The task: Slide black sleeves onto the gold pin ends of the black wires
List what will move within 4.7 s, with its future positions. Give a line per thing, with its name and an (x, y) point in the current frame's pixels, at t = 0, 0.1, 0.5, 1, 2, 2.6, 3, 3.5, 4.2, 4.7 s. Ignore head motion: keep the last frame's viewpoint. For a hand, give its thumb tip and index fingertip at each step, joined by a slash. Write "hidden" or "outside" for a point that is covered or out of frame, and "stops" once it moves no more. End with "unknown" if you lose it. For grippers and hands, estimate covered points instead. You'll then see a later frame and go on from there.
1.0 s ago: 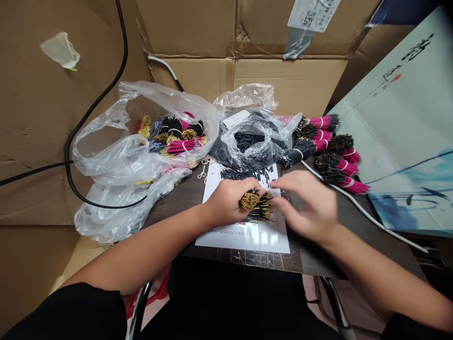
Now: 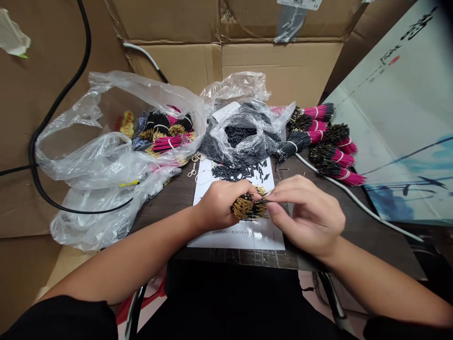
bundle of black wires with gold pins: (241, 207) (242, 207) (241, 201) (224, 174) (248, 203) (248, 204) (248, 203) (249, 204) (244, 204) (249, 208)
left hand: (257, 206)/(256, 200) (258, 207)/(256, 200) (258, 197)/(255, 198) (244, 167)/(244, 188) (254, 198)/(249, 191) (253, 195)/(245, 191) (250, 193)/(244, 191) (252, 195)/(245, 191) (249, 202)/(254, 197) (256, 207)/(257, 199)
right hand: (270, 207)/(271, 198) (268, 210)/(268, 201) (269, 220)/(269, 215) (244, 233)/(235, 229) (270, 210)/(266, 202) (268, 209)/(263, 202) (269, 207)/(265, 201) (266, 211)/(260, 198) (264, 204)/(259, 196) (272, 209)/(270, 201)

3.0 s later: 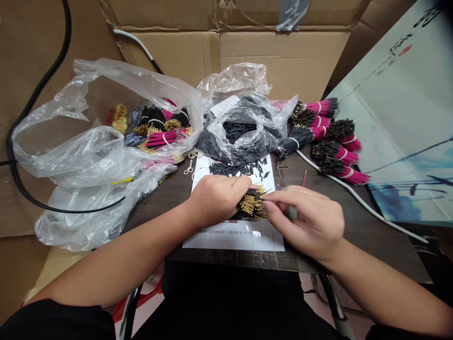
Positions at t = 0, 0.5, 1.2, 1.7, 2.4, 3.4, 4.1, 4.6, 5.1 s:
bundle of black wires with gold pins: (246, 202) (247, 204) (242, 204) (247, 208) (248, 209) (242, 197) (239, 197) (238, 193) (233, 193)
left hand: (249, 192)/(242, 190) (250, 194)/(244, 190) (248, 201)/(253, 197) (254, 207)/(256, 199) (258, 207)/(252, 199) (269, 208)/(258, 220) (274, 208)/(257, 230) (266, 205)/(257, 217) unknown
right hand: (268, 207)/(264, 201) (265, 211)/(259, 198) (264, 204)/(257, 196) (272, 210)/(270, 202) (271, 212)/(267, 206) (246, 238)/(263, 186) (240, 231)/(270, 212) (236, 230)/(248, 208) (237, 236)/(241, 207)

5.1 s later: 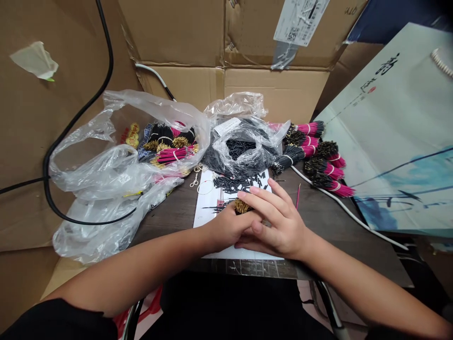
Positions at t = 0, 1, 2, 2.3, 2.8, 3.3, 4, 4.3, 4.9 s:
bundle of black wires with gold pins: (241, 206) (223, 193) (240, 204) (242, 206) (239, 214) (246, 222) (246, 220) stops
right hand: (244, 244)/(252, 218) (242, 182)/(245, 183) (262, 195)/(256, 195) (260, 200)/(254, 199) (270, 197)/(262, 189) (265, 221)/(267, 215) (264, 221)/(266, 214) (267, 220)/(269, 212) (268, 220)/(267, 212)

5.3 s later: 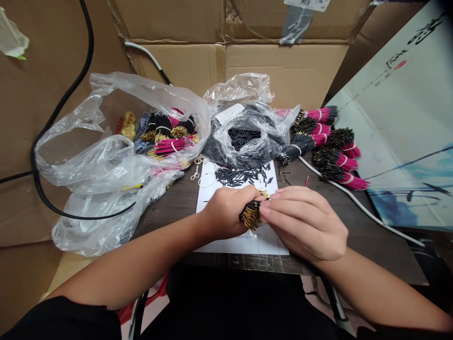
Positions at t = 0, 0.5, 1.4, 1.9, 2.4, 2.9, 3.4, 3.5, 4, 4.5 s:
bundle of black wires with gold pins: (250, 213) (249, 209) (252, 213) (253, 214) (253, 213) (251, 211) (253, 211) (253, 210) (254, 208) (249, 198)
left hand: (264, 214)/(258, 207) (255, 206)/(255, 204) (265, 216)/(259, 204) (271, 222)/(258, 206) (265, 214)/(258, 205) (259, 211)/(257, 204) (255, 211)/(255, 205) (256, 209)/(255, 205) (260, 214)/(257, 216) (272, 209)/(259, 222)
right hand: (267, 219)/(267, 211) (272, 217)/(261, 207) (265, 217)/(272, 211) (265, 217)/(270, 210) (266, 215)/(269, 208) (264, 221)/(262, 208) (269, 209)/(265, 202) (268, 211)/(263, 200) (272, 208)/(266, 200) (262, 230)/(268, 191)

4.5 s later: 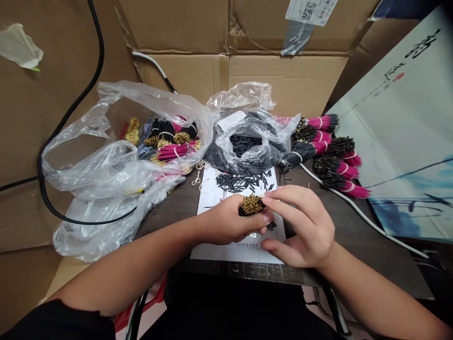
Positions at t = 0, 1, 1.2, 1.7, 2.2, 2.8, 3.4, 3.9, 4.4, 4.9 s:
bundle of black wires with gold pins: (251, 206) (248, 215) (249, 215) (251, 213) (249, 207) (246, 212) (250, 215) (250, 210) (247, 212) (250, 217)
left hand: (274, 218)/(261, 230) (260, 212)/(254, 207) (260, 212)/(253, 206) (261, 208)/(252, 203) (255, 208)/(255, 204) (261, 211)/(260, 210) (262, 216)/(258, 209) (258, 210)/(258, 206) (252, 210)/(254, 205) (257, 214)/(258, 208)
right hand: (264, 240)/(270, 200) (275, 216)/(275, 212) (274, 219)/(272, 217) (272, 216)/(270, 211) (265, 223)/(262, 205) (272, 209)/(269, 205) (274, 218)/(274, 213) (268, 223)/(263, 213) (269, 209)/(263, 204) (272, 207)/(270, 205)

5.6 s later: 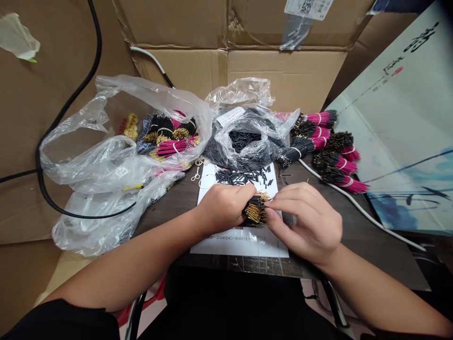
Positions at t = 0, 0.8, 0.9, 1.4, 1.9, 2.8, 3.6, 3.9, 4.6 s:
bundle of black wires with gold pins: (253, 210) (252, 207) (252, 208) (250, 208) (248, 208) (250, 202) (251, 202) (251, 202) (248, 197)
left hand: (258, 203)/(250, 200) (253, 199)/(246, 199) (252, 199)/(245, 199) (251, 202)/(250, 197) (256, 202)/(253, 196) (247, 198)/(246, 193) (244, 196)/(242, 194) (243, 196)/(241, 195) (240, 194)/(240, 192)
right hand: (268, 213)/(268, 208) (264, 219)/(259, 205) (263, 222)/(257, 205) (265, 202)/(260, 194) (273, 198)/(272, 195) (269, 210)/(266, 207) (268, 212)/(264, 206) (265, 212)/(259, 203) (257, 214)/(255, 192)

